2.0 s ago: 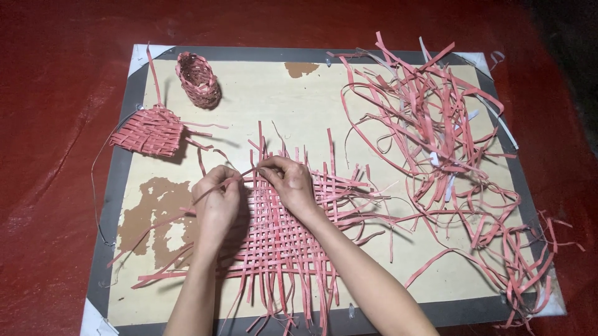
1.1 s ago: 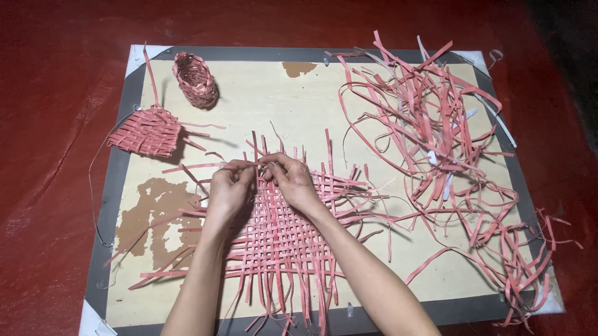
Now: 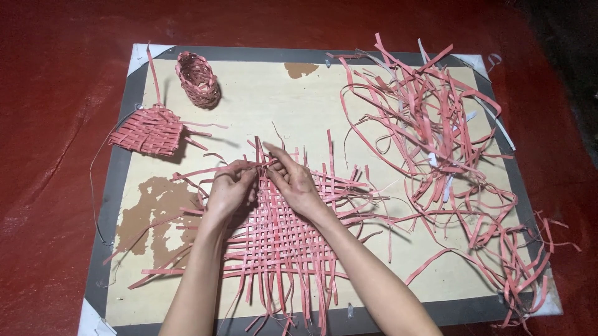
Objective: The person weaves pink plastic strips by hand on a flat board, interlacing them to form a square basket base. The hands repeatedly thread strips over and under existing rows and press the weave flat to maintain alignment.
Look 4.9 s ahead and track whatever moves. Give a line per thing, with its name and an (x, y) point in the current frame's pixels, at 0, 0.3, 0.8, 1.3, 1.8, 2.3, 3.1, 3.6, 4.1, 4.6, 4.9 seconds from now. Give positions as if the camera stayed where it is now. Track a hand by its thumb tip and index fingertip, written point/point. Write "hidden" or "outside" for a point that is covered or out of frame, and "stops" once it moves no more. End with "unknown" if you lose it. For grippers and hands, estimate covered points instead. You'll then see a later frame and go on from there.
left hand: (256, 172)/(261, 182) (252, 171)/(258, 173) (256, 177)/(261, 172) (257, 177)/(257, 170) (243, 167)/(246, 168) (251, 174)/(247, 160) (235, 180)/(230, 170) (238, 168)/(236, 167) (237, 172)/(240, 163) (232, 170)/(237, 164) (233, 171)/(236, 165)
right hand: (270, 175)/(265, 147) (260, 170)/(260, 168) (263, 172)/(261, 168) (260, 175)/(260, 172) (258, 175)/(258, 169) (259, 175)/(259, 172) (259, 175)/(264, 154) (259, 176)/(257, 166) (259, 174)/(257, 169) (259, 176)/(262, 172) (251, 177)/(260, 172)

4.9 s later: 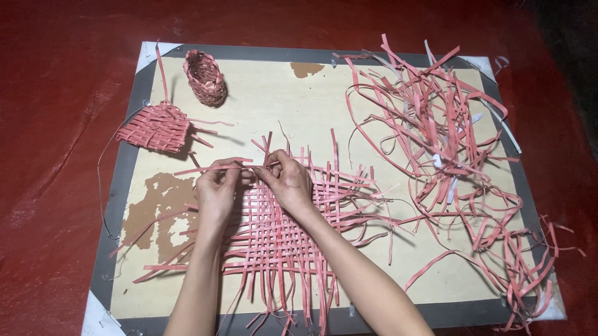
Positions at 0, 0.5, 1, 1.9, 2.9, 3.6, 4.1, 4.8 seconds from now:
left hand: (238, 168)/(241, 162) (251, 176)/(249, 164) (247, 180)/(248, 167) (246, 174)/(244, 163) (243, 184)/(246, 181) (244, 175)/(248, 165) (246, 176)/(247, 168) (247, 175)/(244, 168)
right hand: (255, 175)/(264, 169) (261, 174)/(266, 169) (259, 173)/(266, 171) (255, 171)/(253, 166) (252, 169)/(254, 168) (262, 171)/(258, 157) (294, 186)/(291, 167) (292, 187)/(298, 168)

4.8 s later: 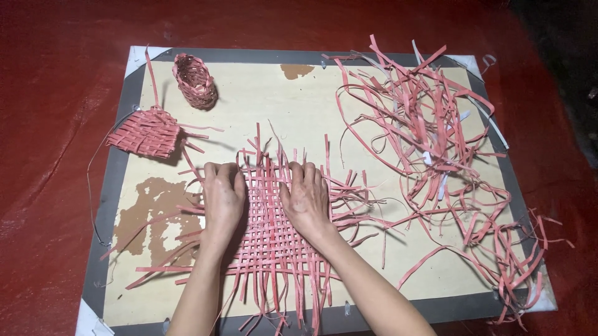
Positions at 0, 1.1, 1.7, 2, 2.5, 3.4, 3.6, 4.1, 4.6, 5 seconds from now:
single pink plastic strip: (259, 168) (262, 170) (275, 172) (275, 174) (274, 176) (275, 177) (276, 177) (276, 179) (280, 179) (284, 178)
left hand: (239, 177)/(236, 171) (238, 178)/(228, 170) (276, 194)/(265, 174) (271, 193)/(263, 176) (266, 195)/(262, 176) (268, 193)/(251, 174) (268, 192)/(254, 175) (267, 191)/(255, 182) (275, 193)/(271, 172) (278, 196)/(277, 175)
right hand: (284, 188)/(290, 169) (293, 179)/(295, 177) (292, 184)/(295, 182) (290, 187)/(293, 181) (290, 188)/(292, 181) (292, 189)/(293, 181) (291, 189)/(294, 182) (291, 189)/(295, 185) (291, 188)/(296, 184) (284, 220)/(291, 195)

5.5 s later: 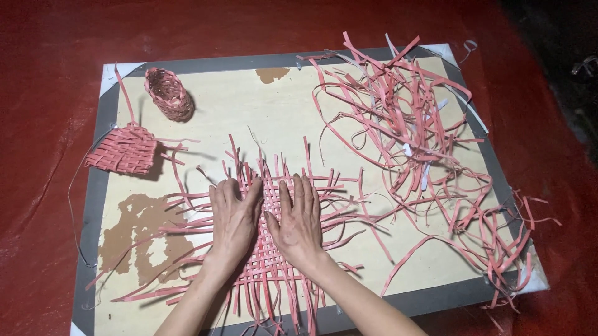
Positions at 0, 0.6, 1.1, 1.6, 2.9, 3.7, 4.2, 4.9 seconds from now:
left hand: (258, 201)/(257, 182) (257, 205)/(257, 185) (270, 198)/(275, 176) (279, 194)/(278, 178) (291, 180)/(287, 175) (292, 182)/(285, 173) (289, 182)/(289, 179) (233, 195)/(242, 176)
right hand: (267, 214)/(283, 185) (267, 214)/(278, 184) (284, 223)/(283, 196) (283, 230)/(286, 202) (287, 237)/(292, 206) (287, 236)/(295, 209) (286, 235)/(291, 205) (282, 227)/(287, 201)

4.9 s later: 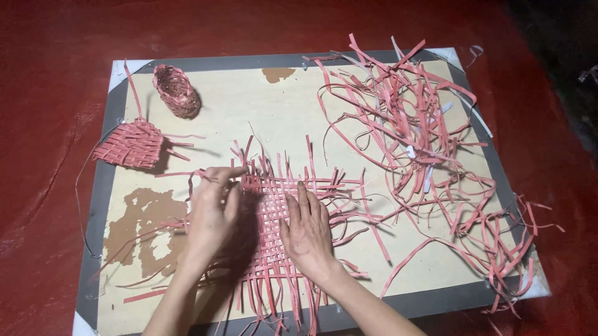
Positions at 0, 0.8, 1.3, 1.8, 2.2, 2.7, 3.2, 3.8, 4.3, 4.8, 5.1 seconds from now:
left hand: (236, 191)/(245, 173) (238, 207)/(235, 173) (237, 207)/(236, 178) (238, 207)/(238, 180) (239, 209)/(237, 181) (250, 255)/(265, 232) (245, 220)/(243, 191) (252, 215)/(252, 185) (252, 214)/(251, 186) (253, 214)/(253, 190) (252, 212)/(240, 174)
right hand: (284, 225)/(289, 199) (266, 201)/(261, 172) (266, 200)/(260, 178) (267, 201)/(262, 184) (269, 201)/(262, 184) (279, 233)/(277, 209) (275, 218)/(279, 189) (275, 215)/(270, 181) (276, 216)/(272, 186) (275, 216)/(272, 190) (274, 216)/(276, 176)

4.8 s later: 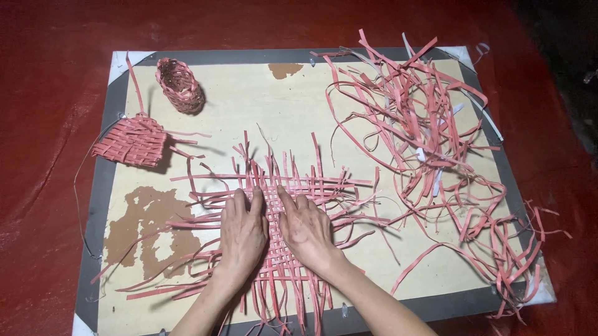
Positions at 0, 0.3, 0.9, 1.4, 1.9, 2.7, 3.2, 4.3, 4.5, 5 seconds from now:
left hand: (258, 215)/(258, 190) (258, 214)/(247, 174) (263, 212)/(241, 172) (260, 213)/(245, 181) (262, 214)/(246, 182) (261, 213)/(245, 178) (259, 213)/(247, 179) (261, 214)/(257, 178) (260, 215)/(251, 181) (261, 215)/(261, 183)
right hand: (282, 219)/(279, 191) (282, 219)/(283, 177) (282, 219)/(283, 178) (282, 220)/(284, 182) (283, 216)/(285, 178) (283, 215)/(284, 181) (283, 213)/(285, 178) (281, 214)/(275, 188) stops

